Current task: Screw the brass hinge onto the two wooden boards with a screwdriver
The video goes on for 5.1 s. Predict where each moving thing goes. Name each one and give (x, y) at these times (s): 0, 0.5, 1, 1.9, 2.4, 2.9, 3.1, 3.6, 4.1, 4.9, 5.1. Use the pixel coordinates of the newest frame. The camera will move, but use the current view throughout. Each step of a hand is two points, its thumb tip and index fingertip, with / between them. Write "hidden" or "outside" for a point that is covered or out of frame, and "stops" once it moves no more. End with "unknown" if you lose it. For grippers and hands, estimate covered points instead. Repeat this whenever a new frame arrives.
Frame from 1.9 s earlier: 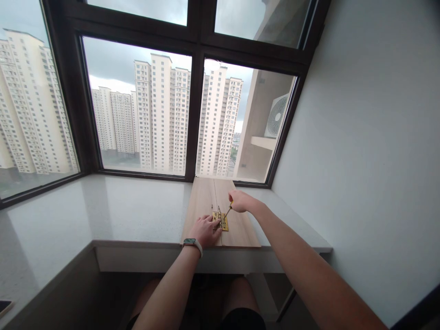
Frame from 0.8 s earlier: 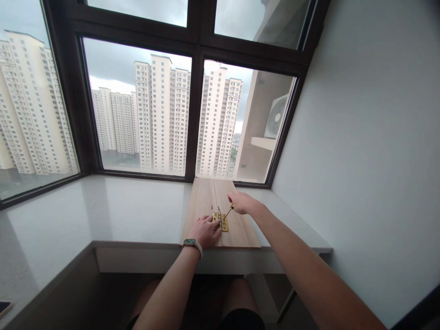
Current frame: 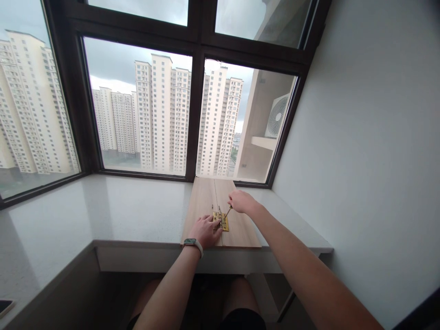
right hand: (229, 203)/(232, 203) (233, 206)/(230, 204) (231, 202)/(232, 204) (232, 204)/(233, 204) (238, 207)/(233, 204) (234, 205)/(234, 204) (235, 205)/(234, 203) (238, 206)/(234, 205) (235, 205)/(235, 205) stops

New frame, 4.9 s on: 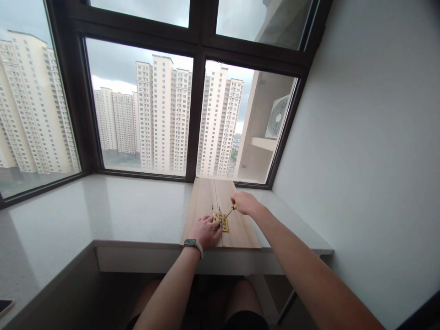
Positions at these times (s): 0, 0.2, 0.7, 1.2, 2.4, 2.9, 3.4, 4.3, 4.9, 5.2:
yellow and black screwdriver: (233, 208) (233, 208) (233, 208) (232, 208) (232, 208) (233, 208) (232, 207) (232, 207) (231, 208) (230, 199)
right hand: (237, 207)/(234, 206) (235, 206)/(234, 206) (238, 208)/(234, 206) (235, 207)/(233, 206) (233, 206)/(234, 206) (238, 208)/(233, 205) (235, 207)/(233, 206) (235, 207)/(233, 207) (233, 207)/(232, 206) (234, 198)/(232, 198)

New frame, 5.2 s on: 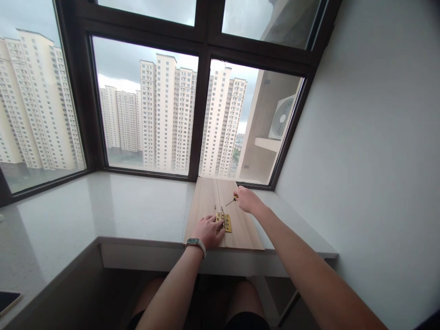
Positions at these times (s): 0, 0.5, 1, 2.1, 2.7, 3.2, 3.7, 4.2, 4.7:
yellow and black screwdriver: (234, 200) (224, 204) (224, 204) (226, 207) (228, 209) (227, 207) (224, 204) (223, 203) (223, 198)
left hand: (226, 230)/(225, 222) (226, 230)/(225, 222) (226, 230)/(225, 222) (225, 230)/(219, 213) (225, 230)/(220, 214) (225, 230)/(221, 214) (225, 229)/(222, 212) (225, 228)/(223, 212) (223, 229)/(225, 219)
right hand: (237, 199)/(236, 199) (227, 207)/(224, 204) (228, 206)/(224, 203) (231, 206)/(227, 207) (232, 207)/(229, 208) (229, 208)/(225, 207) (222, 208)/(221, 204) (221, 205)/(220, 201) (220, 197)/(220, 191)

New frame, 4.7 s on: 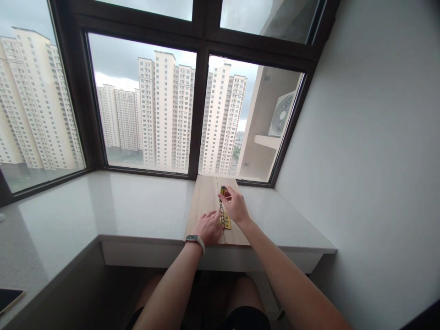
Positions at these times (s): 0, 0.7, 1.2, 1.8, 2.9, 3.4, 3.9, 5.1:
left hand: (223, 226)/(224, 216) (223, 226)/(223, 221) (223, 226)/(223, 222) (213, 205)/(215, 197) (224, 194)/(226, 191) stops
right hand: (219, 194)/(219, 189) (218, 195)/(218, 192) (216, 196)/(217, 193) (217, 196)/(220, 197) (219, 220)/(218, 217) (220, 220)/(221, 211) stops

